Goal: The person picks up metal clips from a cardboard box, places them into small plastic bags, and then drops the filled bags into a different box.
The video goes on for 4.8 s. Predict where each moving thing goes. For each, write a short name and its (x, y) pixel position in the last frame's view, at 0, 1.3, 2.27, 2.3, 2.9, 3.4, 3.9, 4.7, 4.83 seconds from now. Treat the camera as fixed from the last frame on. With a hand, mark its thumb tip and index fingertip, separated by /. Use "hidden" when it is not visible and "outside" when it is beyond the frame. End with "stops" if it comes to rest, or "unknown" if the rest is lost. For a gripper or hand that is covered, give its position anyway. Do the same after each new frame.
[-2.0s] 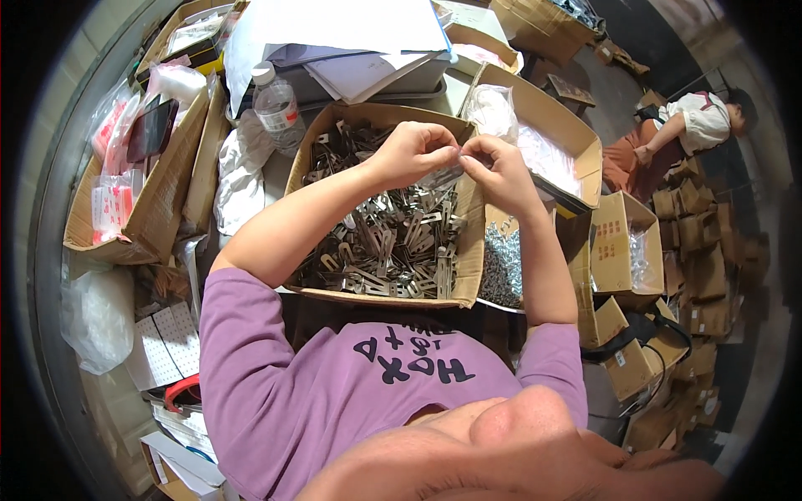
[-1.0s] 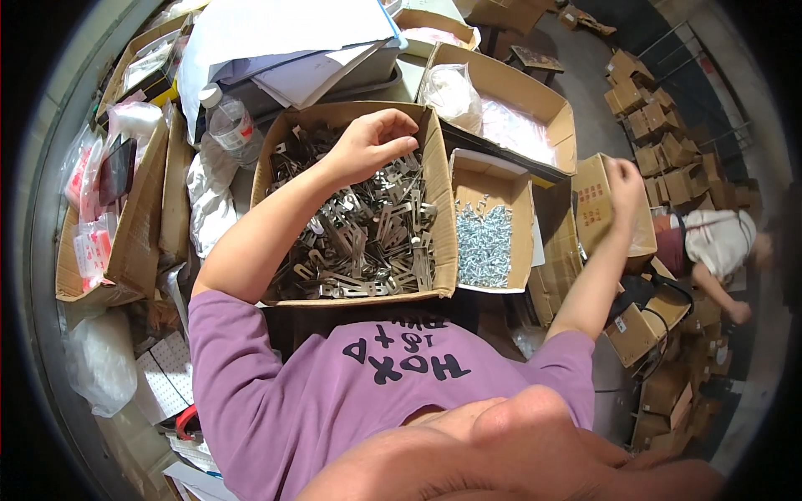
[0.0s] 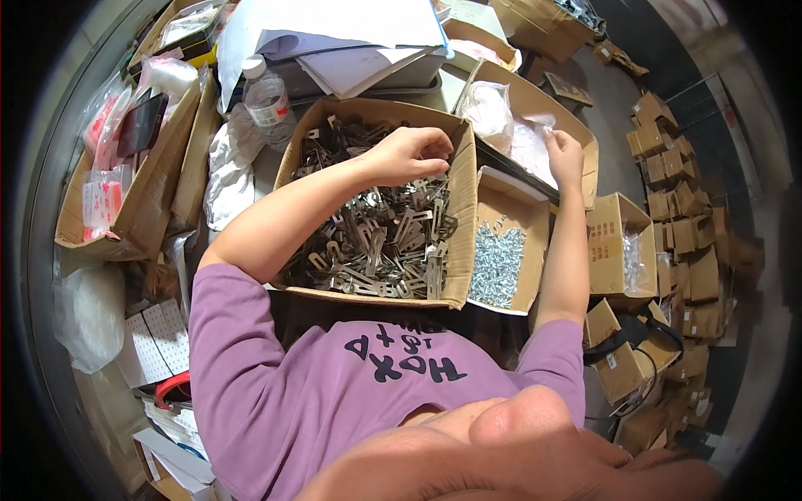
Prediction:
small clear zip bag: (539, 129) (454, 163) (405, 84) (406, 85) (413, 92) (412, 95) (440, 150) (438, 157) (439, 160)
slotted metal clips: hidden hidden hidden hidden hidden (436, 149) (459, 152) (454, 163) (452, 167)
left hand: (446, 168)/(448, 152) (453, 170)/(445, 160) (419, 103)/(406, 77) (420, 103)/(407, 77) (423, 109)/(411, 85) (421, 113)/(413, 88) (445, 178)/(454, 156) (443, 186)/(455, 164) (444, 188)/(456, 166)
right hand: (539, 135)/(539, 142) (465, 185)/(465, 166) (432, 211)/(416, 193) (431, 210)/(414, 192) (429, 162)/(427, 151) (434, 140)/(430, 127) (472, 146)/(474, 134) (473, 167)/(474, 162) (471, 171)/(473, 166)

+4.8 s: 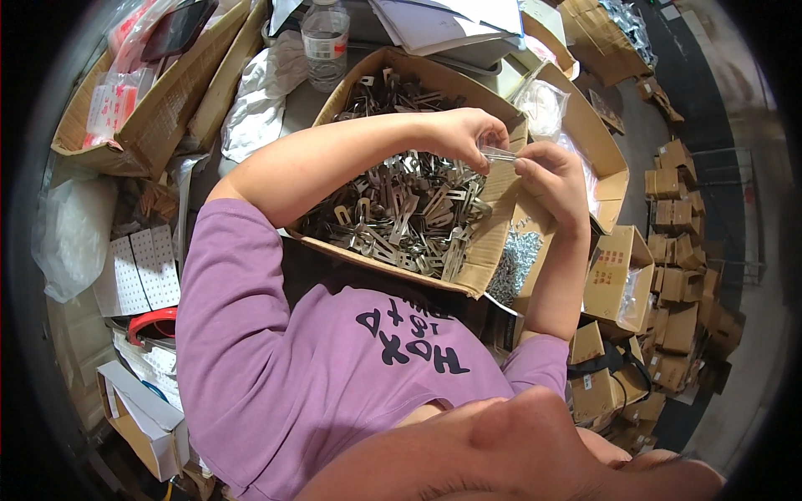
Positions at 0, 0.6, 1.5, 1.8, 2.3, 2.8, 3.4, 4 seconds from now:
small clear zip bag: (487, 144) (496, 131) (490, 157) (493, 148) (498, 143) (498, 140) (500, 162) (504, 155)
left hand: (486, 173)/(501, 155) (502, 164)/(514, 142) (492, 185)/(508, 162) (496, 179)/(513, 156) (498, 172)/(512, 149) (498, 169)/(513, 146) (510, 138)/(507, 139) (505, 132)/(502, 133)
right hand: (518, 164)/(520, 160) (533, 210)/(531, 202) (515, 155)/(516, 143) (543, 110)/(537, 99) (538, 109)/(536, 107) (522, 135)/(524, 120) (519, 152)/(523, 152) (529, 167)/(531, 173)

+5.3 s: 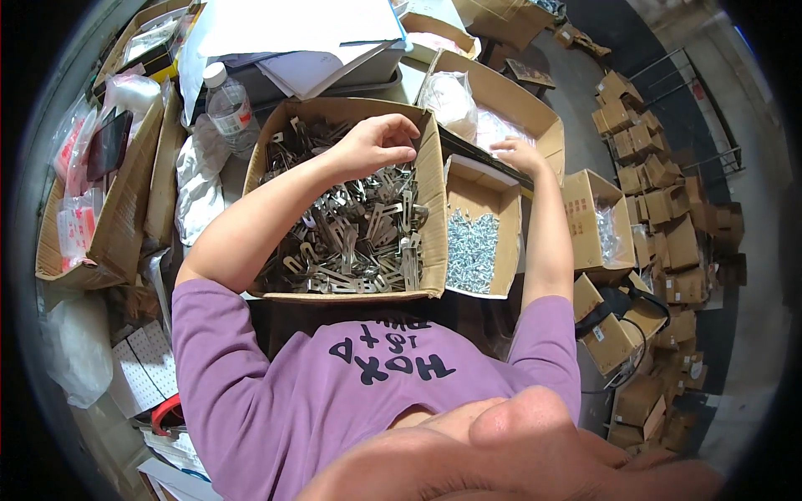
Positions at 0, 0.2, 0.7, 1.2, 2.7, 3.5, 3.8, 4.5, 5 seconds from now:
small clear zip bag: hidden hidden (517, 126) (439, 133) (401, 133) (378, 114) (400, 142) (395, 147) (388, 145)
slotted metal clips: hidden hidden hidden hidden hidden (403, 130) (419, 128) hidden hidden
left hand: (414, 155)/(415, 140) (412, 155)/(414, 141) (413, 157)/(416, 138) (422, 140)/(420, 139) (399, 136)/(396, 109) (377, 131)/(379, 99) (396, 160)/(410, 125) (402, 169)/(413, 129) (400, 167)/(406, 131)
right hand: (495, 153)/(492, 145) (498, 154)/(496, 152) (520, 126)/(523, 118) (468, 122)/(466, 115) (410, 145)/(401, 130) (410, 133)/(411, 126) (436, 133)/(436, 127) (455, 182)/(459, 174) (452, 196)/(452, 189)

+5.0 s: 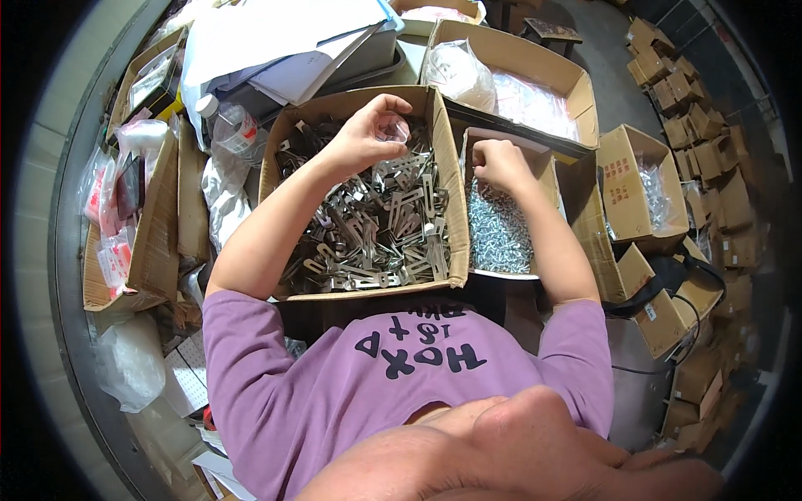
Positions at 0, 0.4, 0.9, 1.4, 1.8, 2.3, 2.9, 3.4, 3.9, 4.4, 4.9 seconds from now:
small clear zip bag: (393, 130) (400, 138) (420, 160) (402, 138) (398, 141) (409, 143) (407, 152) (414, 155) (413, 158) (428, 144) hidden
slotted metal clips: hidden hidden hidden (394, 170) (397, 172) (398, 175) (399, 179) (412, 177) (412, 164) (422, 158) hidden
small silver screws: hidden (481, 162) (426, 140) hidden hidden hidden hidden hidden hidden hidden hidden
left hand: (409, 151)/(411, 112) (411, 159)/(419, 120) (426, 178)/(438, 140) (418, 148)/(423, 107) (413, 135)/(418, 96) (423, 153)/(426, 111) (423, 160)/(433, 118) (425, 144)/(432, 122) (418, 134)/(419, 138) (408, 121)/(413, 120) (416, 124)/(419, 111)
right hand: (481, 170)/(480, 162) (483, 165)/(482, 162) (439, 142)/(433, 133) (454, 76)/(449, 73) (460, 73)/(451, 71) (417, 117)/(409, 110) (425, 125)/(415, 115) (430, 156)/(436, 141) (425, 144)/(429, 140) (462, 148)/(471, 150) (641, 126)/(642, 131)

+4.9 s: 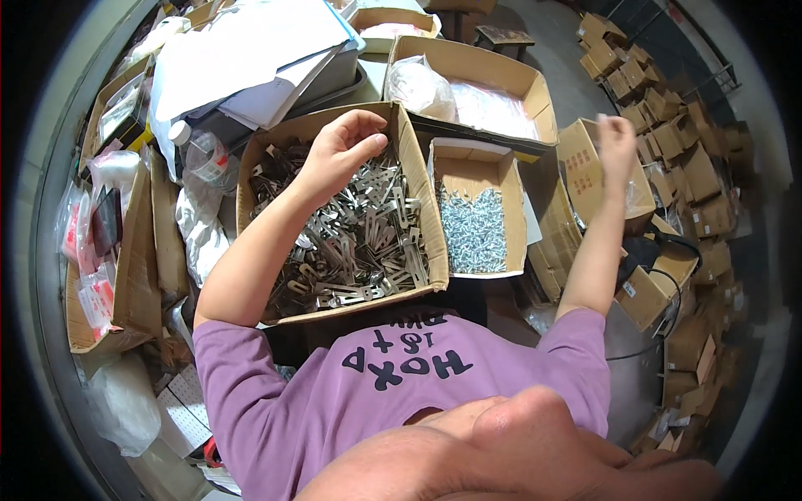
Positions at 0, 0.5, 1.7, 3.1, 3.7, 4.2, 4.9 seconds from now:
small clear zip bag: hidden hidden (389, 160) (379, 156) (347, 119) (350, 120) (368, 141)
slotted metal clips: hidden hidden hidden hidden hidden (379, 217) (391, 171)
left hand: (384, 140)/(386, 127) (383, 149)/(381, 135) (388, 144)/(386, 147) (384, 165)/(380, 133) (367, 135)/(353, 117) (370, 137)/(355, 118) (389, 160)/(382, 146)
right hand: (598, 117)/(600, 121) (480, 123)/(487, 118) (419, 166)/(417, 164) (385, 160)/(381, 139) (405, 164)/(408, 165) (392, 221)/(389, 215) (405, 171)/(402, 162)

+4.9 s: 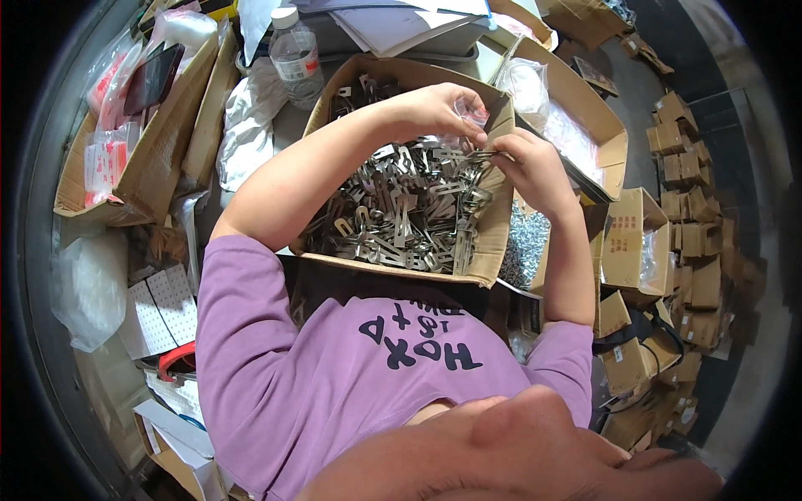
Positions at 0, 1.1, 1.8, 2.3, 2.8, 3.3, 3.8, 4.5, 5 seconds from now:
small clear zip bag: (470, 116) (464, 114) (471, 118) (472, 155) (473, 145) (472, 152) (475, 155) (470, 136) (470, 128)
slotted metal clips: (480, 155) (491, 118) (520, 110) (488, 157) hidden hidden hidden hidden hidden
left hand: (484, 144)/(478, 127) (483, 130)/(476, 117) (490, 137)/(486, 115) (474, 176)/(485, 149) (484, 170)/(491, 140) (479, 177)/(488, 148) (480, 179)/(492, 148) (482, 163)/(488, 137) (484, 157)/(488, 130)
right hand: (493, 161)/(494, 152) (497, 140)/(503, 135) (517, 137)/(514, 142) (498, 164)/(506, 161) (505, 185)/(506, 177) (509, 194)/(507, 190) (520, 163)/(520, 163) (510, 87)/(504, 81) (518, 83)/(519, 77)

